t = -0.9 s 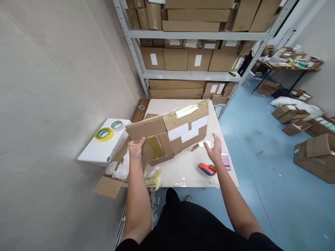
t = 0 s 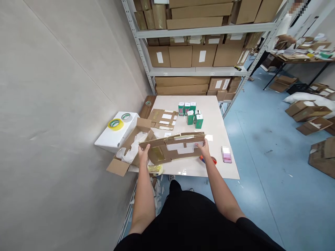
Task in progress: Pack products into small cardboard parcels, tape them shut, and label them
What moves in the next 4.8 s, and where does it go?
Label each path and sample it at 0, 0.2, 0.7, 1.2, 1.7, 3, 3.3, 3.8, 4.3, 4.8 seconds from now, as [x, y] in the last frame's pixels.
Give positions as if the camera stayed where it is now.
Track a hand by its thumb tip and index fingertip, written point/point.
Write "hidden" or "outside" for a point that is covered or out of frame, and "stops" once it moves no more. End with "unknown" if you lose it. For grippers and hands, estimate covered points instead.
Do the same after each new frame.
small brown cardboard parcel box: [174, 148] [172, 149] [178, 150] [184, 154] [189, 152] [185, 153] stops
left hand: [149, 144]/[145, 143] [146, 143]/[143, 143] [157, 144]/[157, 140] [165, 145]/[164, 138] [172, 145]/[168, 137] [169, 144]/[166, 137] [173, 148]/[169, 140] [168, 147]/[168, 142] [174, 150]/[169, 144] [172, 150]/[168, 146]
right hand: [198, 143]/[200, 137] [197, 144]/[199, 138] [196, 152]/[200, 144] [199, 158]/[205, 149] [204, 157]/[212, 147] [205, 157]/[206, 149] [202, 158]/[201, 151] [198, 159]/[200, 153] unknown

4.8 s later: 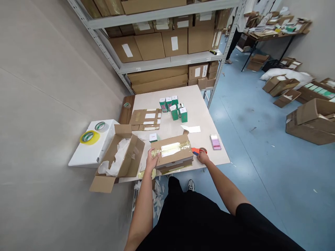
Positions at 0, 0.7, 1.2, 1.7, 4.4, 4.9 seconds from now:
small brown cardboard parcel box: [172, 153] [182, 150] [183, 151] [187, 153] [185, 151] [183, 151]
red and blue tape dispenser: [199, 151] [213, 157] [213, 157] [213, 157] [185, 143] [183, 145]
left hand: [160, 153]/[155, 149] [169, 147]/[166, 144] [172, 148]/[166, 141] [175, 150]/[170, 145] [173, 145]/[168, 143] [171, 147]/[169, 144]
right hand: [198, 157]/[197, 157] [203, 145]/[202, 143] [197, 147]/[201, 141] [200, 146]/[204, 141] [184, 149]/[185, 149] [182, 151]/[184, 150]

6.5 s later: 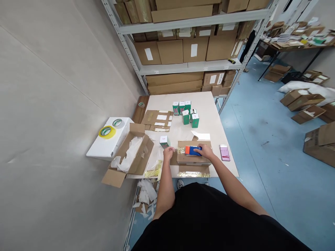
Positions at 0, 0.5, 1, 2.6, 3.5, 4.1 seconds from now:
red and blue tape dispenser: [193, 151] [189, 151] [191, 152] [215, 150] [221, 153] [215, 159]
right hand: [194, 149]/[198, 150] [190, 150]/[194, 150] [190, 149]/[194, 149] [217, 149]/[223, 150] [220, 151]/[224, 151] [216, 162]/[215, 163]

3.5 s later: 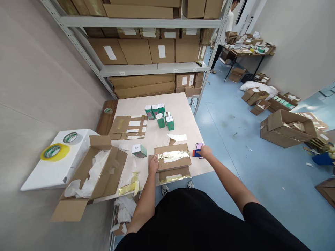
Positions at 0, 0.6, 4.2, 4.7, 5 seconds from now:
red and blue tape dispenser: [197, 153] [193, 160] [196, 162] stops
right hand: [196, 152]/[200, 151] [194, 163]/[193, 163] [189, 161]/[187, 162] [186, 166]/[186, 158] unknown

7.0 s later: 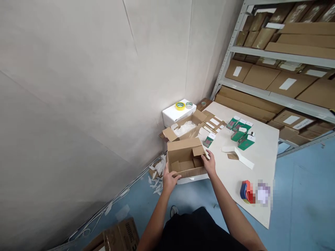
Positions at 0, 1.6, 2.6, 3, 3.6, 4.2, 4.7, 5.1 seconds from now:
small brown cardboard parcel box: [187, 160] [192, 147] [189, 150] [189, 149] [188, 151] [188, 152] [216, 156] [244, 157]
piece of white packing paper: [176, 128] [177, 129] [177, 129] [176, 130] [178, 128] [197, 142] [212, 159] [228, 160]
left hand: [179, 175]/[178, 175] [187, 164]/[186, 164] [185, 165]/[184, 164] [186, 166]/[185, 164] [185, 166]/[184, 166] [186, 167]/[186, 167] [203, 173]/[204, 174] [221, 169]/[221, 169]
right hand: [203, 156]/[206, 150] [180, 135]/[180, 134] [181, 133]/[180, 131] [178, 137]/[176, 135] [181, 128]/[179, 129] [198, 150]/[196, 145] [219, 157]/[215, 156] [242, 159]/[240, 153]

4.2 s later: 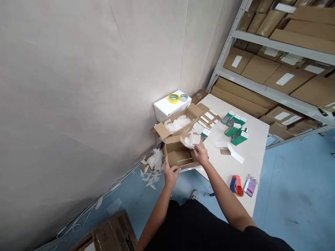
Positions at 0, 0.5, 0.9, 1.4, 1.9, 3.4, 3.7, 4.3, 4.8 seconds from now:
small brown cardboard parcel box: [181, 153] [211, 158] [239, 159] [232, 149] [226, 147] [226, 147] [227, 149] [232, 154] [227, 156]
green and white product carton: [205, 135] [205, 135] [205, 135] [205, 135] [204, 132] [227, 147] [224, 149] [225, 156] [219, 158]
piece of white packing paper: [191, 140] [205, 158] [220, 159] [220, 149] [220, 152] [220, 152] [220, 152] [222, 162] [218, 166]
left hand: [179, 168]/[179, 168] [197, 173]/[197, 174] [215, 168]/[215, 168] [211, 157]/[213, 154] [202, 132]/[202, 127] [219, 141]/[219, 134] [216, 150]/[217, 144] [215, 161]/[214, 160] [212, 169]/[212, 170]
right hand: [192, 150]/[190, 144] [213, 158]/[210, 155] [236, 159]/[234, 153] [230, 146]/[229, 143] [211, 130]/[207, 130] unknown

